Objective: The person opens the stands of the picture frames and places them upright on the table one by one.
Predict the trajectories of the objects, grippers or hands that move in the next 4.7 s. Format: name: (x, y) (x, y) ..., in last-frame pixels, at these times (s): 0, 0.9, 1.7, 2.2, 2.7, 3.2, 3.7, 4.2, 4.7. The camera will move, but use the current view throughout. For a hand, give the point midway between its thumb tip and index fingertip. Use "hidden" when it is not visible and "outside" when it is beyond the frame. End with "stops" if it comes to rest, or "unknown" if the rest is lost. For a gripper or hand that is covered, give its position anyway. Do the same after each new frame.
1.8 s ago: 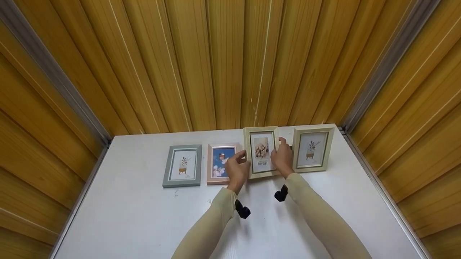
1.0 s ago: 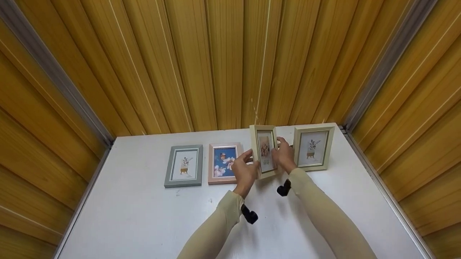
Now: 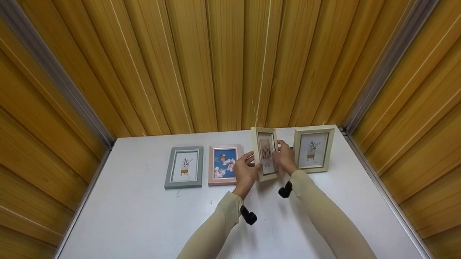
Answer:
cream picture frame with bouquet photo: (266, 154) (265, 150) (268, 153) (269, 154) (271, 150) (272, 149) stops
left hand: (262, 160) (263, 156) (268, 156) (269, 157) (273, 156) (277, 159) (278, 162) (279, 162) (269, 161)
right hand: (280, 148) (274, 130) (260, 130) (261, 131) (264, 129) (269, 128) (270, 130) (273, 130) (274, 129)

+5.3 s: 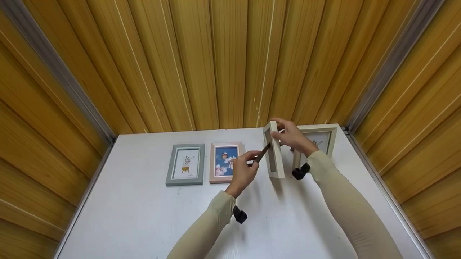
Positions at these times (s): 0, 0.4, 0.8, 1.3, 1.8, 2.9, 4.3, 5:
cream picture frame with bouquet photo: (274, 150) (274, 148) (272, 145) (270, 146) stops
left hand: (263, 159) (266, 153) (278, 150) (278, 154) (277, 155) (272, 152) (255, 153) (253, 147)
right hand: (275, 128) (275, 127) (274, 127) (270, 128) (269, 129) (273, 125) (280, 139) (285, 141)

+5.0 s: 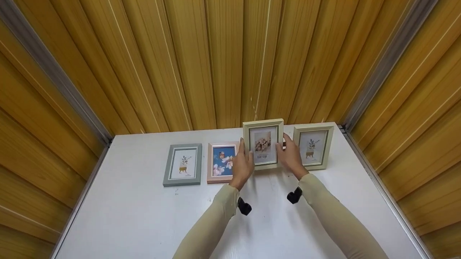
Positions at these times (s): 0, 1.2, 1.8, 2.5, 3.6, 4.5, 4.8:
left hand: (250, 147) (254, 147) (255, 150) (257, 150) (249, 151) (229, 152) (222, 152)
right hand: (282, 140) (286, 146) (286, 148) (288, 149) (290, 147) (274, 141) (266, 140)

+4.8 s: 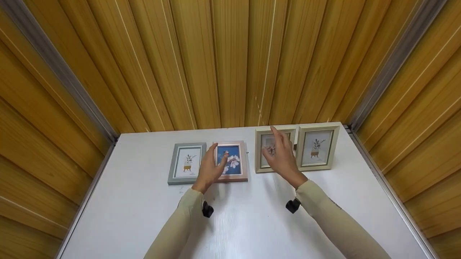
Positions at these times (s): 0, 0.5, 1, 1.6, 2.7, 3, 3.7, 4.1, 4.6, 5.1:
left hand: (226, 151) (216, 154) (213, 154) (218, 156) (223, 158) (222, 162) (220, 171) (219, 171) (219, 170) (215, 162)
right hand: (271, 139) (252, 141) (246, 144) (238, 149) (240, 159) (240, 162) (242, 169) (242, 169) (242, 165) (241, 158)

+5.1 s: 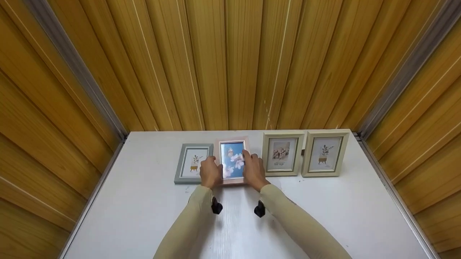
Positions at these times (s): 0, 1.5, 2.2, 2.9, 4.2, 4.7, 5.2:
pink picture frame with blue flower photo: (233, 161) (231, 154) (233, 156) (233, 156) (234, 156) (232, 148) (236, 148)
left hand: (222, 164) (219, 159) (223, 163) (224, 165) (228, 169) (226, 163) (231, 161)
right hand: (248, 160) (251, 151) (251, 152) (250, 152) (251, 151) (245, 135) (230, 127)

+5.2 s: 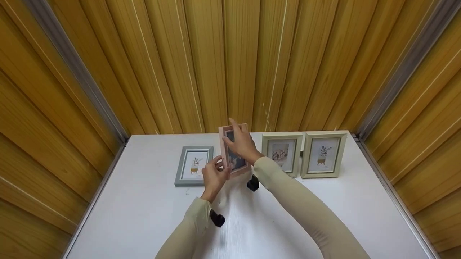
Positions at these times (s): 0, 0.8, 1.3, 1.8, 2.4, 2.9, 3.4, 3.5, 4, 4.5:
pink picture frame with blue flower photo: (236, 150) (239, 151) (239, 152) (241, 152) (245, 153) (245, 154) (245, 154) (245, 154) (245, 153) (243, 149)
left hand: (231, 163) (235, 161) (238, 162) (245, 164) (246, 166) (240, 167) (229, 165) (228, 165) (229, 161) (243, 157)
right hand: (230, 130) (229, 134) (233, 131) (241, 132) (243, 134) (245, 134) (245, 135) (245, 136) (245, 134) (243, 131)

